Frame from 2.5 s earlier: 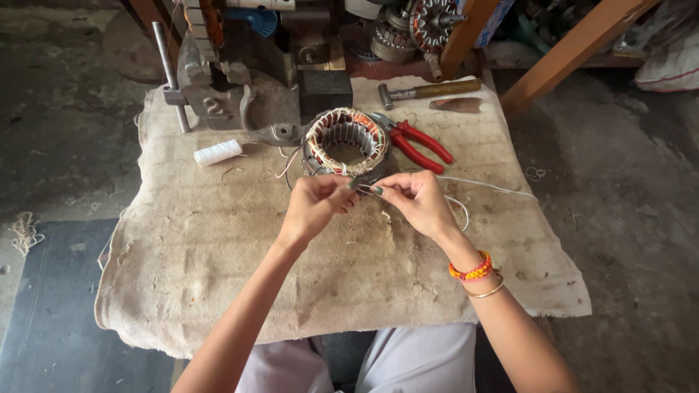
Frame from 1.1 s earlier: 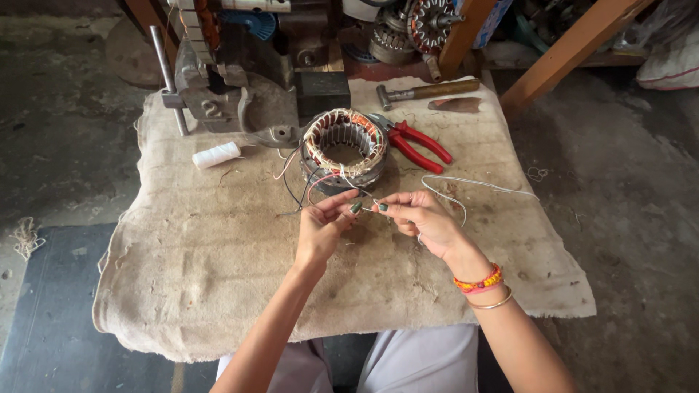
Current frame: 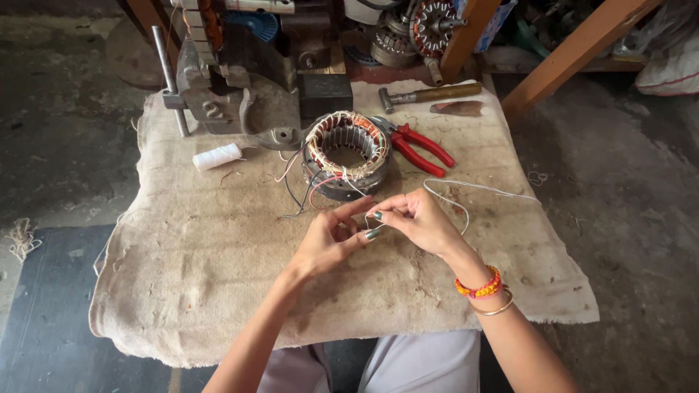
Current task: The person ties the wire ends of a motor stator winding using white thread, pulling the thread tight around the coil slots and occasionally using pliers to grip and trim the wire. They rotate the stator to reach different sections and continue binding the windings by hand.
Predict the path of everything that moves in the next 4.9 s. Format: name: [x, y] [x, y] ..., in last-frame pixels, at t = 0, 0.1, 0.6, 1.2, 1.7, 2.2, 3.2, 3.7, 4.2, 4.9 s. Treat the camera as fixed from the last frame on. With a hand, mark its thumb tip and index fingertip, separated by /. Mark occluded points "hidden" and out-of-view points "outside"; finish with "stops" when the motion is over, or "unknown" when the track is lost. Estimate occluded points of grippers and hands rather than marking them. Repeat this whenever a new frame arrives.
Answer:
left hand: [369, 237]/[371, 202] [373, 231]/[378, 202] [366, 228]/[375, 230] [367, 226]/[370, 235] [356, 213]/[355, 214] [366, 219]/[370, 210] [356, 209]/[362, 201] [352, 215]/[364, 204] [353, 211]/[361, 202] [352, 206]/[366, 190]
right hand: [381, 218]/[371, 215] [379, 217]/[370, 213] [382, 215]/[372, 211] [381, 217]/[373, 215] [391, 206]/[386, 200] [384, 212]/[382, 206] [384, 209]/[380, 204] [392, 216]/[388, 206] [377, 207]/[372, 197] [382, 203]/[377, 195]

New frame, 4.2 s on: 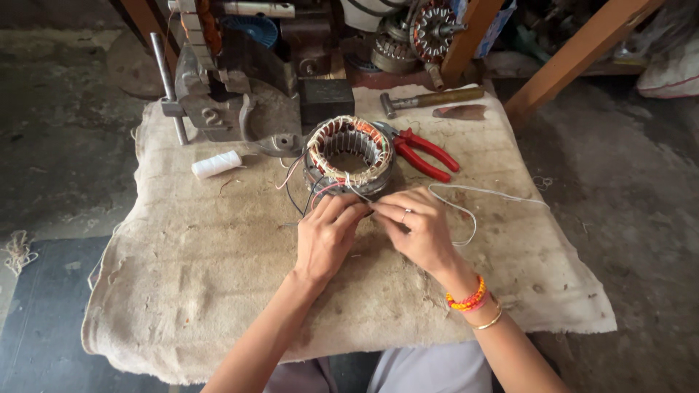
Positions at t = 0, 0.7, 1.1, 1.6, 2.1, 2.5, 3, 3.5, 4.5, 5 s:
left hand: [355, 218]/[364, 209] [354, 213]/[368, 197] [349, 204]/[369, 185] [359, 182]/[364, 172] [356, 195]/[364, 178] [357, 189]/[359, 179] [354, 190]/[359, 180] [359, 189]/[363, 185] [356, 193]/[367, 185] [349, 197]/[363, 188]
right hand: [380, 214]/[375, 204] [386, 209]/[380, 201] [397, 193]/[392, 187] [384, 189]/[381, 182] [375, 195]/[374, 188] [371, 198]/[371, 187] [377, 193]/[373, 185] [376, 204]/[373, 194] [377, 201]/[371, 186] [376, 205]/[367, 199]

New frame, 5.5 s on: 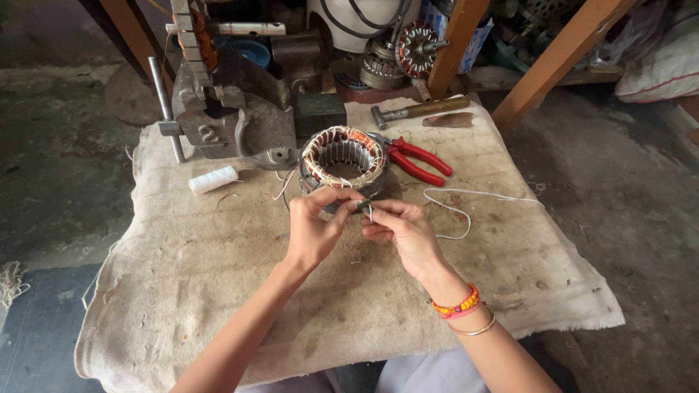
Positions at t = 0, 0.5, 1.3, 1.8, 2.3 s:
length of white thread: [451, 209] [451, 207] [459, 209] [398, 222] [426, 232]
left hand: [351, 203]/[358, 196] [355, 192]/[356, 189] [358, 191]/[363, 182] [359, 196]/[367, 189] [359, 183]/[367, 178]
right hand: [374, 211]/[367, 209] [382, 199]/[379, 193] [381, 189]/[378, 183] [375, 188]/[371, 183] [377, 177]/[361, 168]

